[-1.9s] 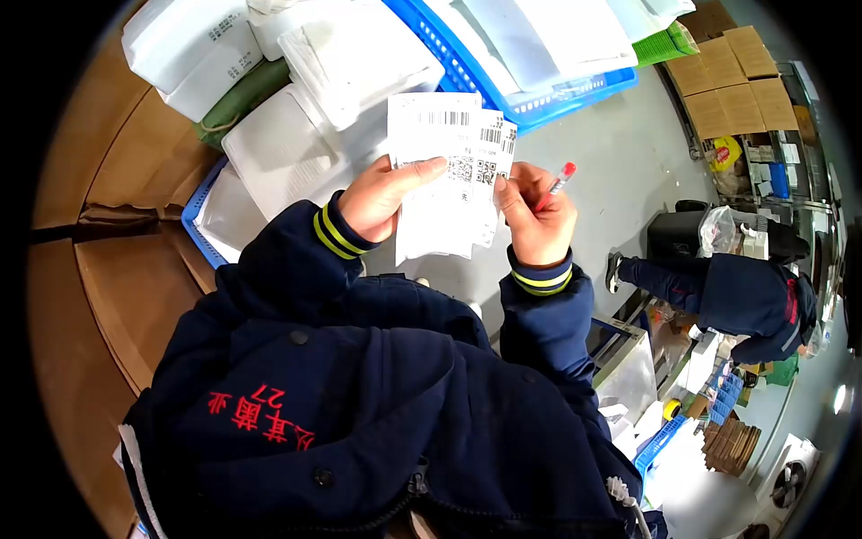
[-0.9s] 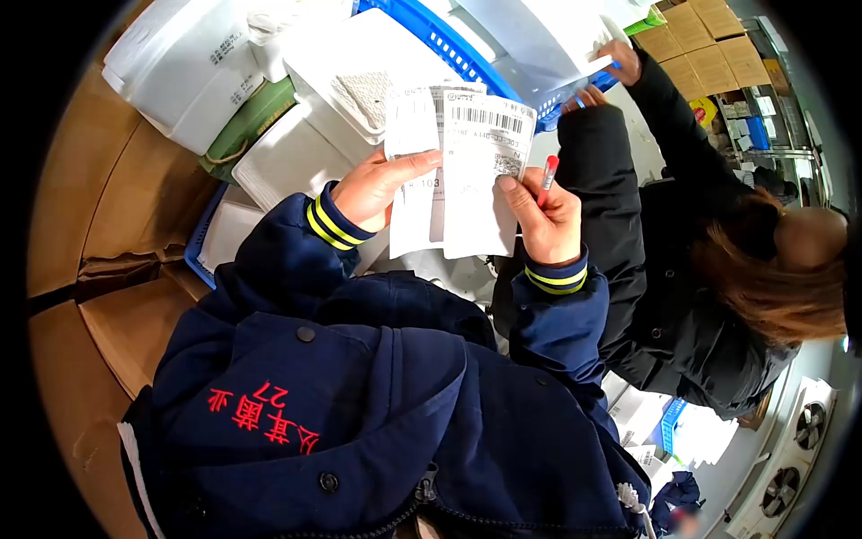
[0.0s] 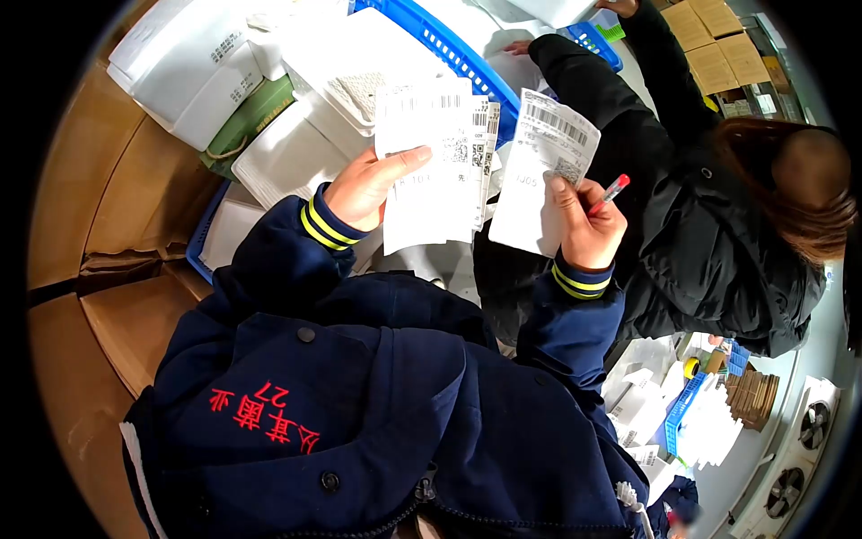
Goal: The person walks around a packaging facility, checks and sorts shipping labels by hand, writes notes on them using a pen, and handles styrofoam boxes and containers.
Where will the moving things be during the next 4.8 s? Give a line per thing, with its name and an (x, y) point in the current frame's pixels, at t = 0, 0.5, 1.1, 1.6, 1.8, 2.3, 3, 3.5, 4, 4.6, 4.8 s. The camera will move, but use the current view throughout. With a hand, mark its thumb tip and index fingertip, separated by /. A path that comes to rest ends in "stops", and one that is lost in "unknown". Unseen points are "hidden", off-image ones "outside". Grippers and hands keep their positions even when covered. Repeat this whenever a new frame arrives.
stack of shipping labels: (431, 164) (455, 170) (457, 173) (430, 161) (438, 159) (460, 161) (494, 175) (566, 206) (616, 214) (611, 134) (610, 110)
red pen: (606, 197) (548, 183) (523, 173) (564, 173) (604, 180) (621, 196) (586, 189) (617, 218) (654, 240) (666, 175) (668, 149)
shipping label marked 5A13: hidden hidden hidden hidden (435, 159) (454, 162) (486, 176) (564, 208) (621, 234) (633, 168) (637, 135)
left hand: (427, 153)/(447, 139) (447, 163)/(468, 151) (454, 160)/(472, 150) (439, 147)/(459, 136) (438, 145)/(459, 133) (456, 144)/(474, 132) (495, 159)/(509, 149) (572, 201)/(578, 189) (626, 206)/(626, 205) (619, 143)/(618, 129) (617, 118)/(613, 100)
right hand: (555, 184)/(558, 186) (513, 180)/(519, 178) (481, 186)/(497, 189) (517, 180)/(518, 189) (544, 180)/(543, 179) (569, 190)/(565, 186) (542, 193)/(537, 192) (585, 215)/(591, 221) (635, 237)/(630, 236) (644, 169)/(644, 170) (647, 138)/(647, 140)

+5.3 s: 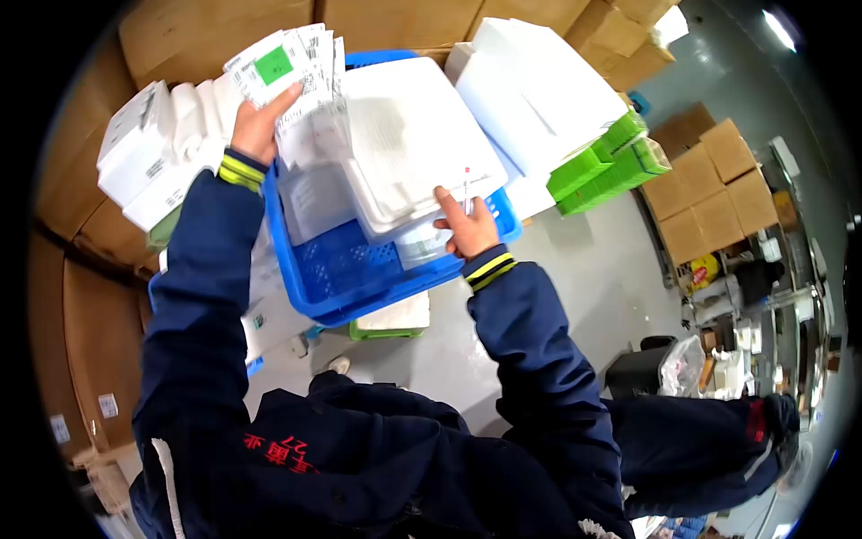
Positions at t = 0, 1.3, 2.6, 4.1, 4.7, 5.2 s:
stack of shipping labels: (296, 92) (495, 504) outside outside outside outside
red pen: (467, 189) outside outside outside outside outside
white lidded styrofoam box: (415, 146) outside outside outside stops
left hand: (299, 92)/(305, 77) (473, 502)/(496, 504) outside outside outside outside
right hand: (437, 195)/(453, 206) outside outside outside outside outside

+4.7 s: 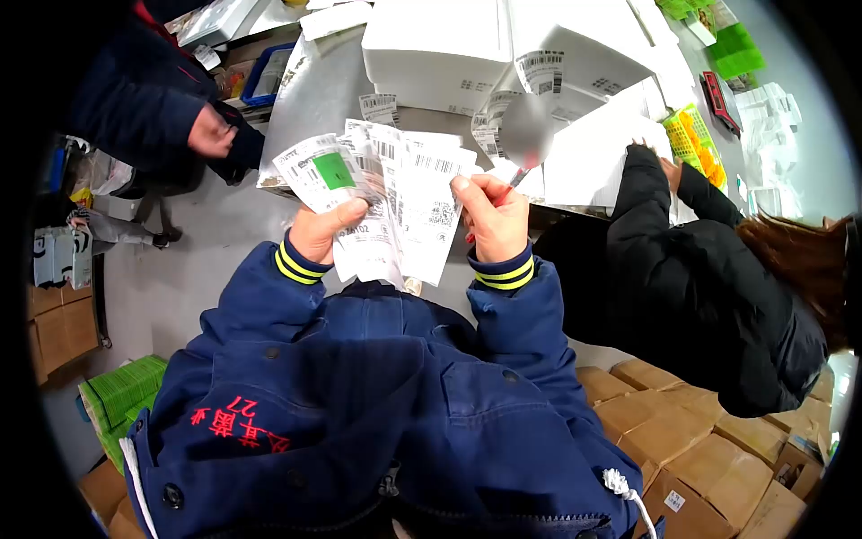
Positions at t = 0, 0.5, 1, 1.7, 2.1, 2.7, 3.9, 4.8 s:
stack of shipping labels: (370, 199) (366, 195) (359, 171) (406, 157) (417, 119) (452, 161) (368, 186) (383, 199)
red pen: (517, 178) (521, 178) (523, 181) (513, 141) (520, 114) (549, 131) (516, 168) (486, 171)
shipping label marked 5A13: (431, 216) (431, 209) (432, 222) (414, 214) (418, 186) (465, 223) (407, 239) (421, 236)
left hand: (361, 205)/(373, 175) (358, 196)/(371, 170) (354, 170)/(361, 152) (408, 161)/(414, 142) (418, 131)/(425, 119) (460, 177)/(455, 151) (387, 194)/(387, 168) (402, 191)/(400, 175)
right hand: (461, 183)/(454, 189) (471, 176)/(466, 183) (466, 182)/(464, 191) (475, 165)/(466, 166) (483, 146)/(477, 147) (521, 170)/(514, 172) (465, 180)/(454, 174) (444, 201)/(441, 208)

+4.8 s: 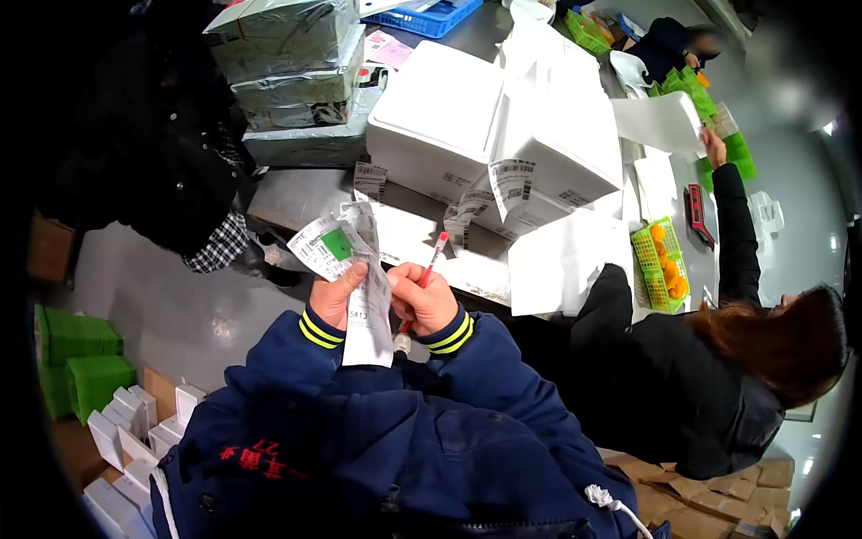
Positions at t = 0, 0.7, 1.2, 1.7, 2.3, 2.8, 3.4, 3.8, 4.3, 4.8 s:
stack of shipping labels: (343, 263) (313, 230) (274, 226) (274, 220) (268, 223) (308, 239) (309, 342) (274, 391) (236, 415) (218, 428)
red pen: (432, 260) (449, 256) (400, 159) (403, 165) (387, 230) (410, 250) (350, 300) (301, 337) (265, 374) (252, 385)
shipping label marked 5A13: (369, 303) (385, 268) (373, 180) (370, 172) (382, 170) stops
left hand: (359, 261)/(363, 247) (320, 225)/(326, 214) (271, 223)/(271, 209) (276, 214)/(280, 201) (268, 217)/(273, 206) (307, 228)/(319, 221) (299, 336)/(306, 320) (258, 390)/(263, 371) (226, 418)/(225, 397) (210, 437)/(209, 418)
right hand: (391, 278)/(388, 284) (408, 244)/(413, 243) (390, 154)/(393, 157) (394, 159)/(400, 167) (384, 232)/(380, 232) (375, 248)/(371, 245) (322, 332)/(331, 323) (284, 369)/(288, 363) (248, 397)/(244, 387) (228, 401)/(229, 390)

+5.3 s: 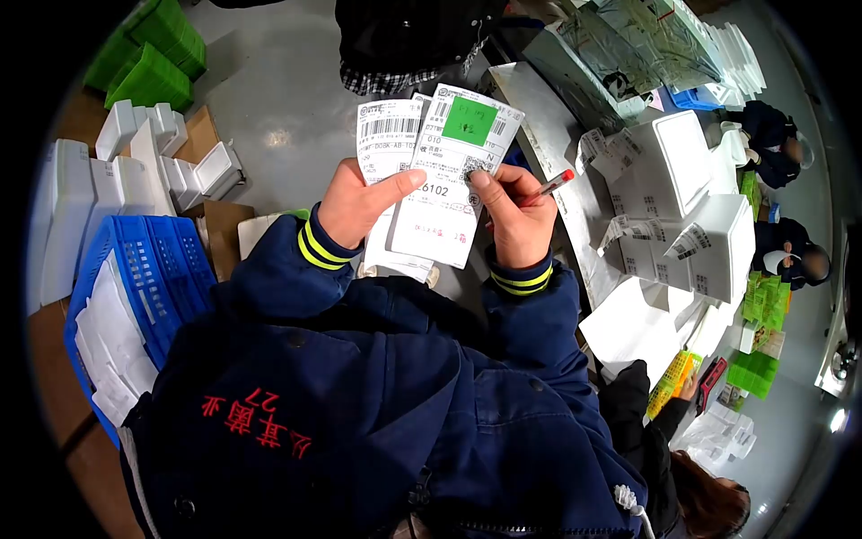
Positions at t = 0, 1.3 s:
stack of shipping labels: (428, 178) (449, 193)
red pen: (550, 186) (573, 206)
left hand: (420, 174)/(432, 159) (431, 201)/(444, 174)
right hand: (480, 179)/(482, 173) (511, 190)/(507, 187)

